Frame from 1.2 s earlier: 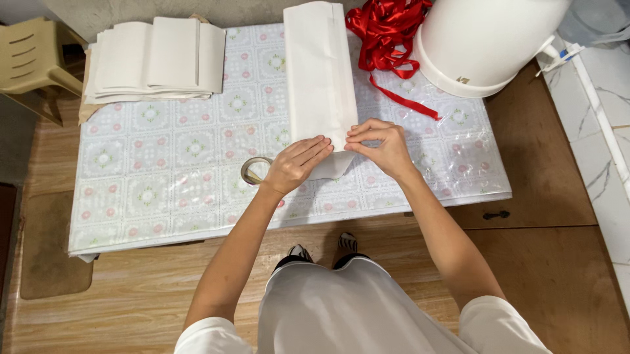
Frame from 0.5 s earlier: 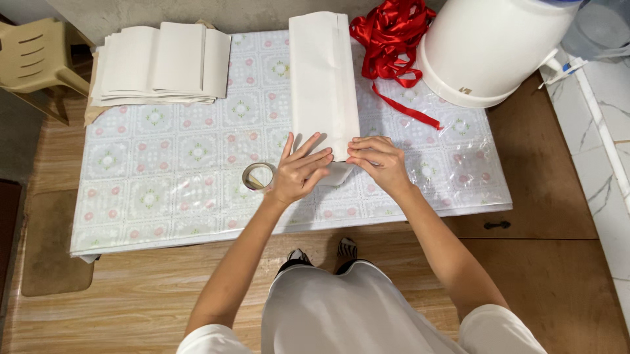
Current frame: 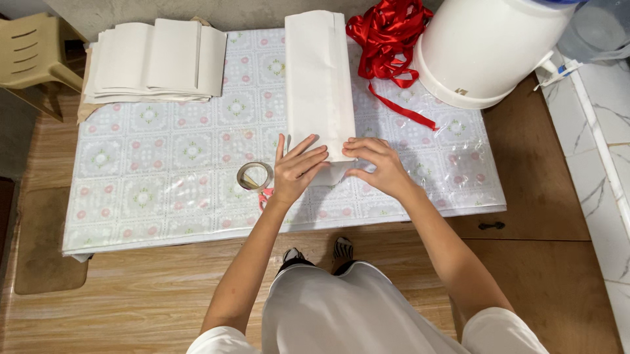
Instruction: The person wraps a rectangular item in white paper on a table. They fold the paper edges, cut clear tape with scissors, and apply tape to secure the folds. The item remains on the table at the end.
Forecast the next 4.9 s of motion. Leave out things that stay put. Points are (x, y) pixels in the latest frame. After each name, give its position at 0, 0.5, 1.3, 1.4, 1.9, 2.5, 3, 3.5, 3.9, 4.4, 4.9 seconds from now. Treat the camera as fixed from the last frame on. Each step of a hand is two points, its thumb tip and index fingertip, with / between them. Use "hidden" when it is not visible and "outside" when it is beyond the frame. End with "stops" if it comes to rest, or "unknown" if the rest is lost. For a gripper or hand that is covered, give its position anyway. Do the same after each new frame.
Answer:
left hand: (327, 163)/(327, 155) (314, 168)/(327, 158) (321, 168)/(326, 162) (321, 168)/(326, 161) (314, 169)/(332, 164) (318, 179)/(328, 166) (330, 165)/(328, 158) (332, 169)/(334, 159) (334, 170)/(334, 161) (330, 170)/(341, 161) (337, 170)/(327, 157)
right hand: (347, 173)/(344, 154) (360, 162)/(342, 160) (356, 163)/(341, 163) (358, 162)/(342, 164) (358, 164)/(343, 165) (356, 165)/(342, 166) (354, 163)/(342, 164) (355, 163)/(342, 164) (354, 170)/(344, 166) (354, 170)/(353, 160) (358, 172)/(343, 169)

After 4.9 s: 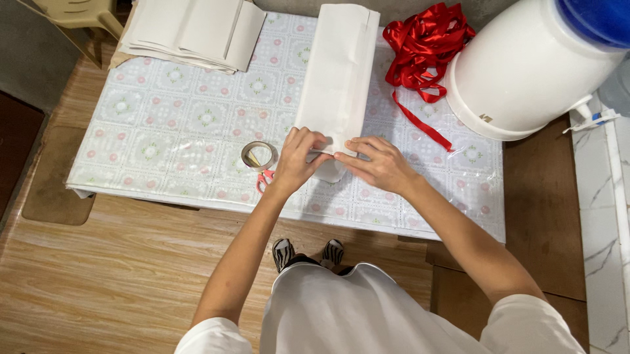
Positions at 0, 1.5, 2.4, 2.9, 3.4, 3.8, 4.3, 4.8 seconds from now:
box wrapped in white paper: (338, 87) (333, 82) (329, 76) (327, 80) (314, 71) (318, 78) (324, 90) (326, 90)
left hand: (332, 157)/(325, 141) (299, 147)/(302, 131) (280, 135)/(275, 116) (296, 122)/(290, 107) (285, 115)/(283, 100) (287, 117)/(284, 101) (302, 149)/(265, 140) (280, 128)/(249, 104)
right hand: (353, 164)/(338, 157) (339, 156)/(341, 148) (347, 155)/(348, 142) (361, 130)/(359, 111) (345, 104)/(346, 84) (337, 119)/(351, 100) (329, 138)/(359, 114) (353, 111)/(388, 96)

